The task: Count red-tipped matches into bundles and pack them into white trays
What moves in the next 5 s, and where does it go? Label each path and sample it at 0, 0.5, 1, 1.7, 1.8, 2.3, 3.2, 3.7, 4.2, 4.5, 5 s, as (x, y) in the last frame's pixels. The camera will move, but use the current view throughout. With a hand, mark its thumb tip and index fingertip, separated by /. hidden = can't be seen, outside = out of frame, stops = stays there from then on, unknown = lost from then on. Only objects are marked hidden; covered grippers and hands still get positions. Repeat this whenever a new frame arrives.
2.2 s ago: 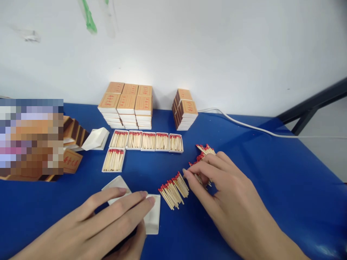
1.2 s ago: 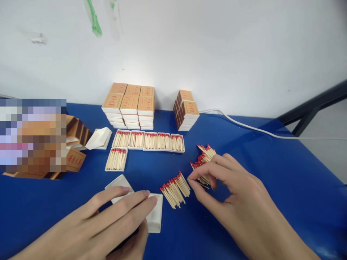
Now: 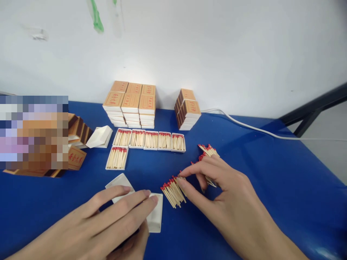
left hand: (138, 238)/(147, 226) (134, 238)/(147, 224) (134, 245)/(147, 226) (135, 248)/(148, 224) (134, 255)/(148, 226) (133, 242)/(149, 225) (134, 241)/(150, 223) (134, 249)/(148, 226) (136, 240)/(147, 224) (135, 237)/(148, 226) (137, 240)/(147, 229)
right hand: (184, 176)/(184, 185) (209, 180)/(206, 181) (196, 182)/(196, 190) (208, 169)/(205, 174) (212, 172)/(207, 179) (214, 176)/(211, 186) (211, 177)/(207, 189) (198, 184)/(193, 191) (211, 179)/(205, 184) (211, 180)/(205, 187) (196, 173)/(196, 180)

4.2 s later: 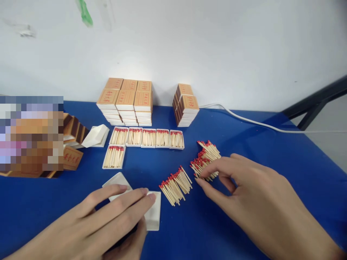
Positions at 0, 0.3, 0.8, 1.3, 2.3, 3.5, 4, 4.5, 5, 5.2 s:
left hand: (135, 238)/(145, 222) (134, 235)/(146, 224) (136, 238)/(146, 227) (138, 230)/(147, 228) (137, 234)/(146, 225) (133, 238)/(145, 222) (133, 242)/(145, 222) (136, 242)/(147, 225) (134, 243)/(146, 224) (134, 236)/(145, 224)
right hand: (210, 175)/(203, 181) (210, 177)/(204, 184) (195, 170)/(194, 177) (205, 171)/(204, 180) (201, 172)/(202, 183) (192, 172)/(195, 180) (204, 165)/(206, 173) (199, 166)/(200, 173) (200, 168)/(201, 178) (203, 166)/(202, 179)

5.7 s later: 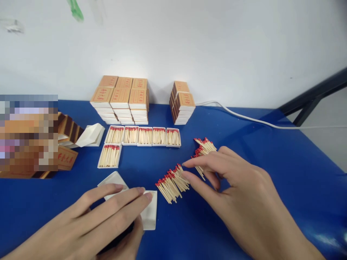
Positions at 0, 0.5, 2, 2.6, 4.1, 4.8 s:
white matchbox tray: (149, 212) (149, 212) (149, 212) (147, 206) (150, 221) (151, 214)
left hand: (130, 240)/(143, 225) (129, 242)/(143, 221) (130, 232)/(147, 217) (123, 229)/(151, 214) (118, 233)/(148, 220) (125, 221)/(142, 209)
right hand: (188, 168)/(187, 171) (211, 166)/(206, 177) (187, 175)/(188, 186) (202, 171)/(201, 177) (175, 180)/(177, 178) (182, 171)/(183, 180)

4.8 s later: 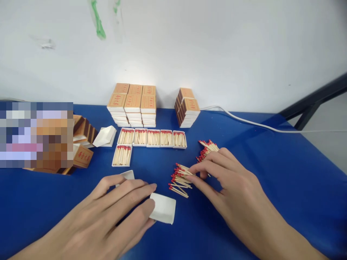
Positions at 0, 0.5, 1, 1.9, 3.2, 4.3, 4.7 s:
white matchbox tray: (162, 209) (163, 206) (164, 205) (165, 208) (165, 214) stops
small pinch of red-tipped matches: hidden (184, 176) (174, 192) (162, 206) (165, 212) stops
left hand: (138, 214)/(152, 205) (145, 215)/(152, 204) (152, 209)/(146, 216) (151, 212)/(150, 216) (140, 215)/(155, 216) (140, 213)/(156, 218) (140, 216)/(156, 218)
right hand: (189, 170)/(190, 179) (189, 172)/(192, 181) (179, 189)/(184, 198) (170, 201)/(172, 210) (192, 169)/(195, 174) (186, 167)/(184, 168) (190, 167)/(190, 172)

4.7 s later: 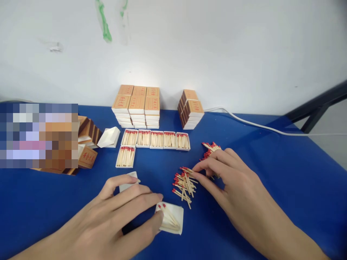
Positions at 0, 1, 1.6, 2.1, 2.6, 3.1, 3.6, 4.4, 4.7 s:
white matchbox tray: (170, 217) (167, 208) (167, 209) (167, 211) (165, 209) (165, 207) (166, 208) (166, 213) (169, 210)
counted bundle of red-tipped matches: (184, 184) (184, 184) (184, 184) (186, 185) (187, 183) (187, 181) (191, 177) (167, 202) (171, 200)
small pinch of red-tipped matches: (189, 171) (159, 208) (168, 203) (166, 208) (164, 206) (164, 204) (166, 205) hidden hidden
left hand: (144, 218)/(160, 220) (151, 208)/(148, 217) (156, 212)/(156, 209) (156, 220)/(163, 204) (154, 218)/(161, 206) (151, 210)/(160, 201) (152, 210)/(160, 203) (155, 211)/(164, 189) (154, 212)/(152, 206)
right hand: (194, 169)/(194, 175) (166, 201)/(168, 208) (175, 198)/(174, 203) (191, 176)/(193, 174) (189, 179)/(196, 186) (193, 177)/(197, 187) (193, 175)/(195, 181) (171, 201)/(176, 212) (175, 197)/(177, 204)

